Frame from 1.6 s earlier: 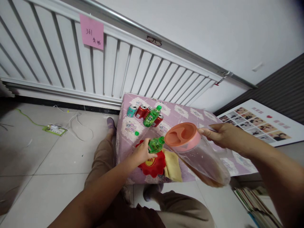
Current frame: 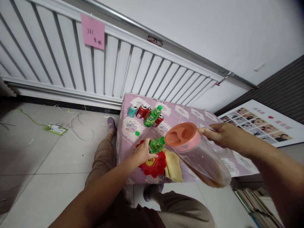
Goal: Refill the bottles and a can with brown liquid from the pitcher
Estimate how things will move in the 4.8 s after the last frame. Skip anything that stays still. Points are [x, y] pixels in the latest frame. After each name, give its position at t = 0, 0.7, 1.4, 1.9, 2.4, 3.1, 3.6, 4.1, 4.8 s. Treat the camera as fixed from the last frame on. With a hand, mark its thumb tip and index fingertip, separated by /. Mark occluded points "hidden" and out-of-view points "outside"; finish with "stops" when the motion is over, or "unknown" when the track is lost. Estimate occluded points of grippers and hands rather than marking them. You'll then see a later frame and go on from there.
clear pitcher with orange lid: [198, 155] [197, 155] [197, 155] [194, 155] [195, 145] [197, 137] [180, 132] [177, 132] [177, 132]
right hand: [192, 129]/[208, 139] [194, 129]/[208, 139] [192, 128]/[207, 138] [197, 133]/[210, 144] unknown

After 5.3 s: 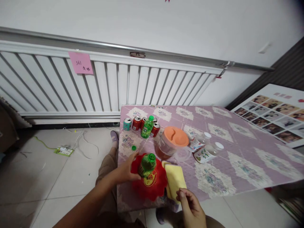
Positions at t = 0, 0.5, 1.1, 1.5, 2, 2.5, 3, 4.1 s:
green bottle cap: [134, 148] [134, 148] [138, 181] [145, 193] [165, 164] [153, 156] stops
left hand: [139, 175]/[139, 152] [135, 151]/[136, 147] [139, 184]/[137, 174] [145, 193]/[145, 181] [144, 177]/[140, 158] [151, 172]/[147, 153] stops
right hand: [179, 191]/[178, 191] [172, 196]/[170, 197] [152, 199]/[150, 188] [147, 198]/[143, 187] [163, 167]/[161, 158] [156, 159]/[146, 154] [157, 160]/[145, 158] [151, 160]/[149, 146]

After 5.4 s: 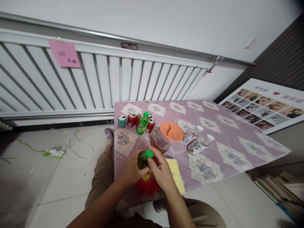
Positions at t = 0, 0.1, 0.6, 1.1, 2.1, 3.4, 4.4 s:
green bottle cap: [149, 154] [149, 154] [149, 154] [149, 154] [149, 155] [135, 146] [148, 157]
yellow cloth: [176, 175] [176, 175] [176, 175] [176, 175] [176, 175] [173, 173] [172, 164]
right hand: [148, 158]/[147, 147] [149, 159]/[148, 147] [147, 156]/[146, 148] [146, 156]/[147, 149] [148, 157]/[148, 149] [164, 179]/[163, 169] [170, 172]/[171, 162]

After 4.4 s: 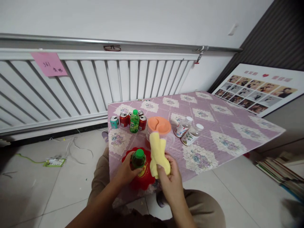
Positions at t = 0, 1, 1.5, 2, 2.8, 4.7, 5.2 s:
green plastic bottle: [137, 161] [136, 162] [135, 162] [138, 166] [135, 158] hidden [138, 153]
green bottle cap: [140, 153] hidden hidden hidden hidden hidden [141, 146]
yellow cloth: [158, 155] [135, 149] [134, 147] [134, 149] [137, 146] [136, 137] [146, 142]
right hand: [158, 163]/[160, 154] [143, 163]/[136, 147] [140, 155]/[138, 140] [141, 158]/[138, 144] [140, 153]/[141, 140] [140, 149]/[140, 134] [144, 149]/[149, 141]

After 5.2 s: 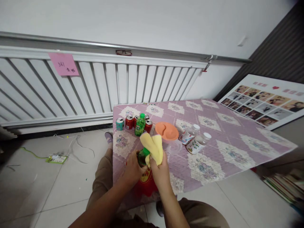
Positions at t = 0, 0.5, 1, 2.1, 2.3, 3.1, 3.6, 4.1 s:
yellow cloth: [153, 148] [151, 149] [153, 149] [152, 157] [151, 156] [149, 156] [151, 157] [149, 161]
left hand: [146, 166]/[141, 152] [145, 164]/[143, 150] [145, 166]/[142, 151] [143, 167]/[143, 150] [142, 168]/[139, 150] [138, 167]/[135, 153] [137, 168]/[139, 149] unknown
right hand: [151, 155]/[155, 147] [147, 158]/[157, 148] [150, 156]/[155, 148] [149, 165]/[153, 155] [148, 165]/[153, 153] [145, 166]/[151, 155] [147, 166]/[152, 156] [145, 168]/[150, 158]

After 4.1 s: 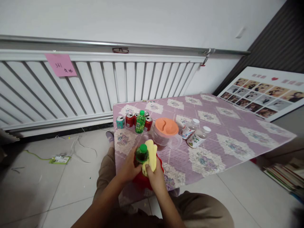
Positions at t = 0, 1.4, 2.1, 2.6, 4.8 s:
green bottle cap: hidden [143, 148] [144, 148] [144, 148] [126, 140]
yellow cloth: [151, 156] [151, 154] [148, 149] [160, 140] [174, 166]
right hand: [147, 163]/[152, 154] [146, 162]/[152, 153] [143, 159]/[152, 147] [155, 149]/[159, 140] [174, 178]/[176, 166]

